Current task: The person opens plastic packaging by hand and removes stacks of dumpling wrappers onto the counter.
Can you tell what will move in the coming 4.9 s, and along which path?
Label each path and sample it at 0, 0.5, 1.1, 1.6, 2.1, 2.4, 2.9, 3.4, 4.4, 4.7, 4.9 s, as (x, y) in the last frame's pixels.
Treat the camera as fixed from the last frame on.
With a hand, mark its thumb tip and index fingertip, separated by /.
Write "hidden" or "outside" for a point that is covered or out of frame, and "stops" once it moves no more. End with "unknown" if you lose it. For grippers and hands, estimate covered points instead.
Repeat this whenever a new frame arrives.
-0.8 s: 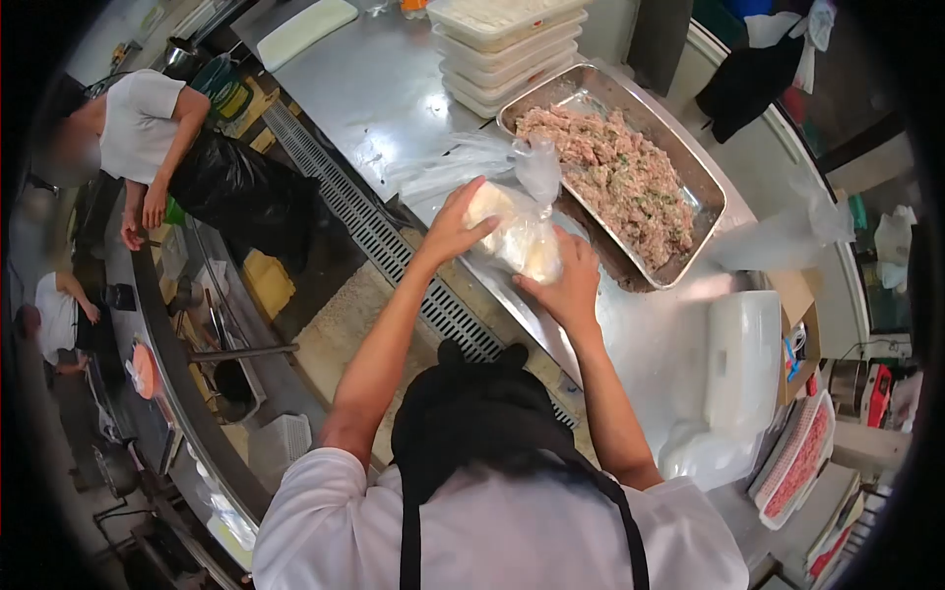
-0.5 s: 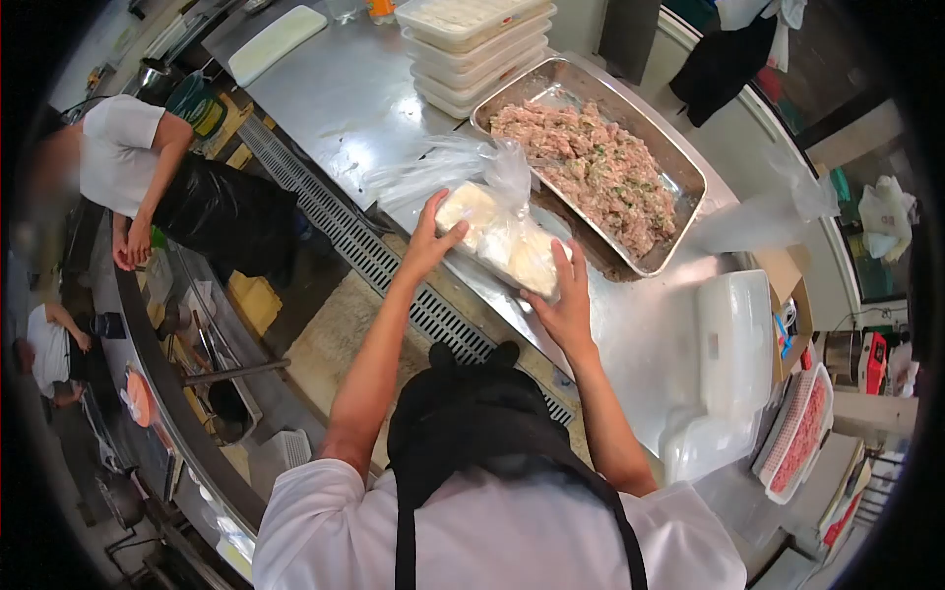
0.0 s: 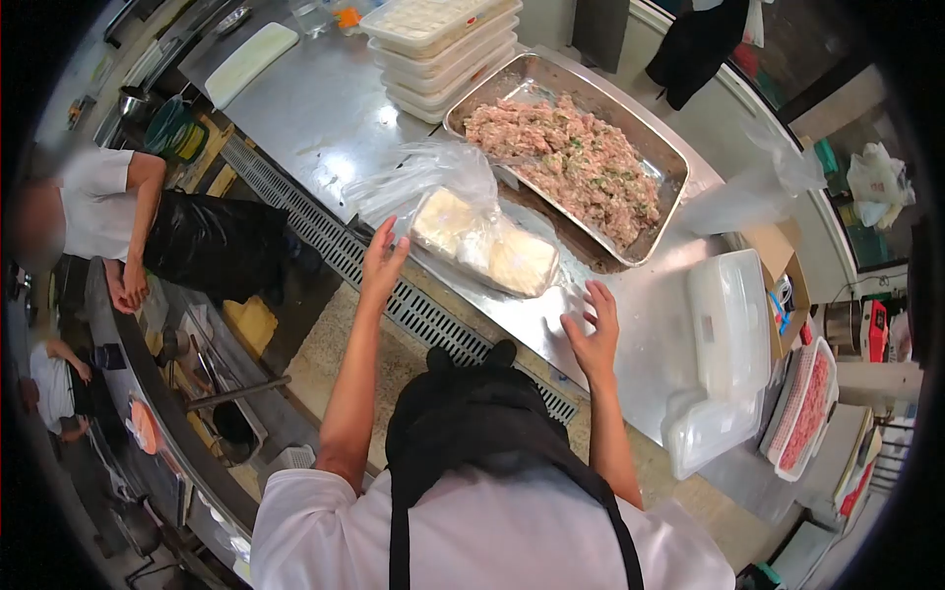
bunch of empty clear plastic bags: (396, 180) (396, 180) (409, 176) (398, 162) (436, 162) (438, 162) (363, 152) (292, 177) (308, 250) (368, 322) (416, 384)
left hand: (407, 238)/(394, 217) (396, 207)/(392, 182) (409, 204)/(406, 198) (404, 186)/(405, 166) (448, 169)/(445, 143) (435, 159)/(439, 156) (360, 157)/(359, 155) (305, 196)/(309, 203) (323, 267)/(329, 272) (377, 323)/(377, 327) (407, 379)/(405, 380)
right hand: (565, 319)/(588, 283) (582, 318)/(597, 294) (637, 335)/(649, 319) (596, 267)/(609, 256) (603, 218)/(591, 217) (595, 227)/(586, 220) (596, 230)/(585, 229) (333, 253)/(334, 238) (431, 209)/(403, 203) (468, 409)/(498, 334) (451, 381)/(474, 360)

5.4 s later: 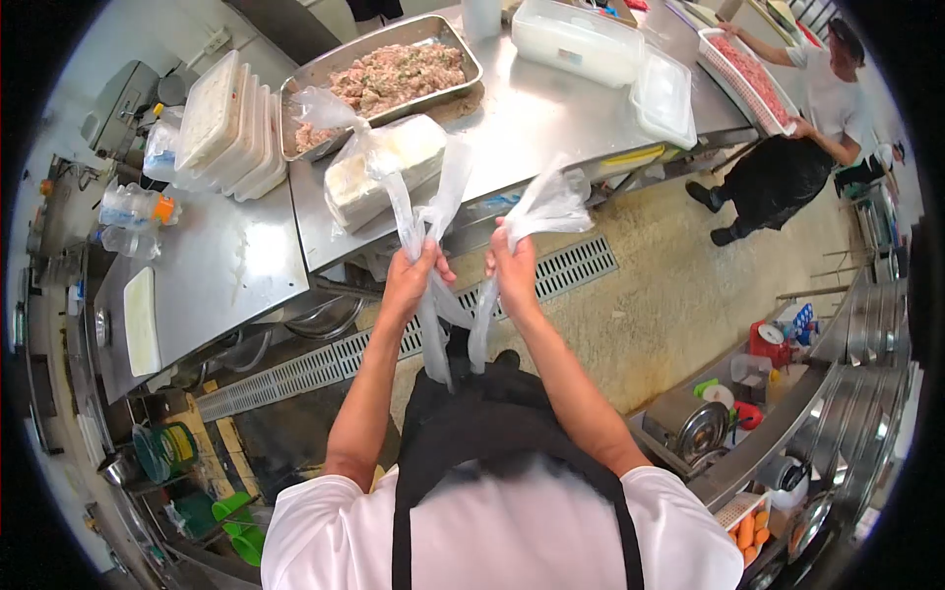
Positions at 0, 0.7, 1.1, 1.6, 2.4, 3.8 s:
bunch of empty clear plastic bags: (461, 265) (434, 289) (415, 254) (420, 269) (407, 238) (175, 182)
left hand: (432, 239)/(443, 257) (358, 234)/(373, 247) (435, 248)/(426, 228) (437, 285)/(438, 265) (327, 349)/(302, 326) (173, 197)/(176, 191)
right hand: (497, 228)/(495, 224) (474, 219)/(467, 228) (421, 279)/(419, 261) (422, 277)/(412, 251) (420, 166)/(413, 193) outside

